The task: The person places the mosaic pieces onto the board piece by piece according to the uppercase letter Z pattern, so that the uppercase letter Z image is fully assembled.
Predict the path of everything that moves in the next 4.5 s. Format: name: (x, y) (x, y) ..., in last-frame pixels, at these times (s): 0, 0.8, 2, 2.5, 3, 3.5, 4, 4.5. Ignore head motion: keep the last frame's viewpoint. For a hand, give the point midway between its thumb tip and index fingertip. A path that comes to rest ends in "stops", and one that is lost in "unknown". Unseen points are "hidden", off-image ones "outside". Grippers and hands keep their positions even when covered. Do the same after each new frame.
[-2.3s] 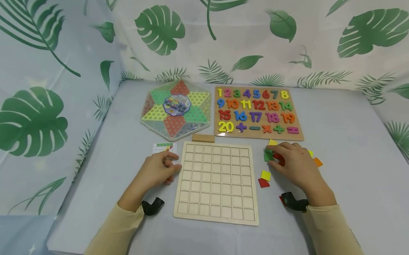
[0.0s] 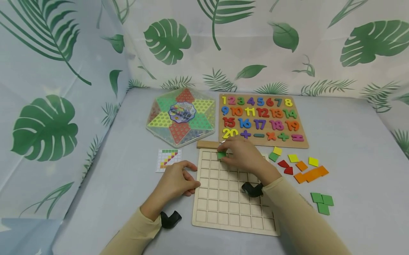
green square tile: (273, 157) (273, 157) (274, 155) (273, 156) (274, 156) (266, 154) (229, 155) (224, 156)
right hand: (226, 156) (219, 155) (276, 155) (278, 158) (278, 158) (270, 155) (234, 156) (228, 156)

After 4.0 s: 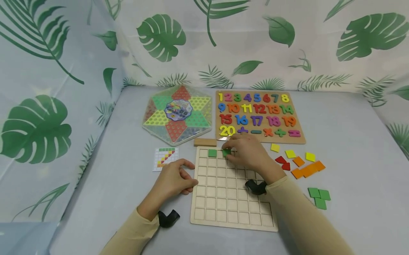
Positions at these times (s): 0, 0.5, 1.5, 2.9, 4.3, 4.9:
green square tile: (314, 193) (314, 193) hidden (310, 188) (231, 154) (231, 154)
right hand: (232, 153) (226, 154) (269, 166) (313, 190) (235, 155) (236, 155)

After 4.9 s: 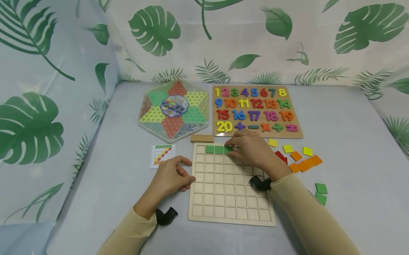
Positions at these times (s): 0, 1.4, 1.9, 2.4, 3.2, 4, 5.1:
green square tile: (321, 188) (323, 189) (321, 187) (282, 166) (241, 151) (237, 151) (237, 151)
green square tile: (321, 199) (321, 199) (321, 199) (321, 199) (321, 199) (321, 199) (328, 206)
right hand: (234, 151) (328, 192) (326, 189) (288, 169) (246, 152) (249, 152) (329, 206)

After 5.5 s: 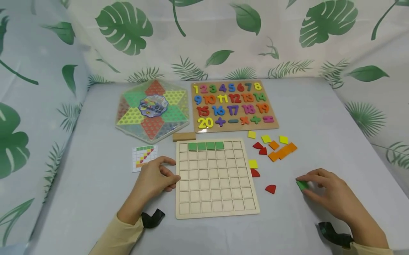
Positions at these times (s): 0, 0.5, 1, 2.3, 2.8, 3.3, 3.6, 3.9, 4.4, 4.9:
green square tile: (302, 185) (278, 164) (237, 147) (228, 145) stops
red quarter-circle tile: (263, 152) (263, 152) (263, 152) (263, 152) (263, 152) (262, 154) (261, 156) (259, 156) (254, 155) (233, 152)
right hand: (306, 187) (283, 166) (242, 149) (257, 156) (270, 154) (267, 155) (265, 157) (264, 157) (258, 156) (238, 152)

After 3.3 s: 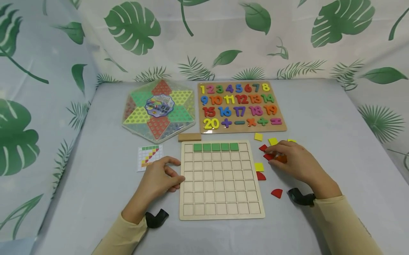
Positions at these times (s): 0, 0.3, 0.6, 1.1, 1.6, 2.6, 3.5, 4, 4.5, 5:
red quarter-circle tile: (268, 157) (267, 158) (265, 159) (260, 157) (238, 154) (235, 156) stops
right hand: (274, 158) (272, 160) (270, 161) (264, 159) (243, 155) (242, 152) (277, 144) (268, 149) (268, 148) (264, 147)

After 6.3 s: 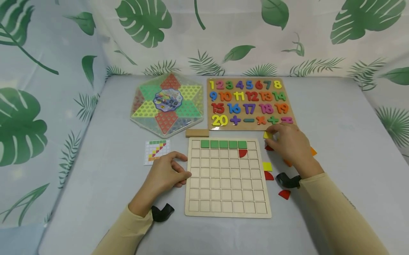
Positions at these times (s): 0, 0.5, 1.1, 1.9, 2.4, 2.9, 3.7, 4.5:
red quarter-circle tile: (268, 148) (268, 148) (268, 148) (268, 148) (268, 148) (270, 147) (261, 151) (234, 162)
yellow square tile: (267, 135) (261, 136) (237, 153) (234, 153) stops
right hand: (272, 137) (267, 138) (243, 154) (243, 154) (270, 151) (276, 150) (264, 153) (237, 163)

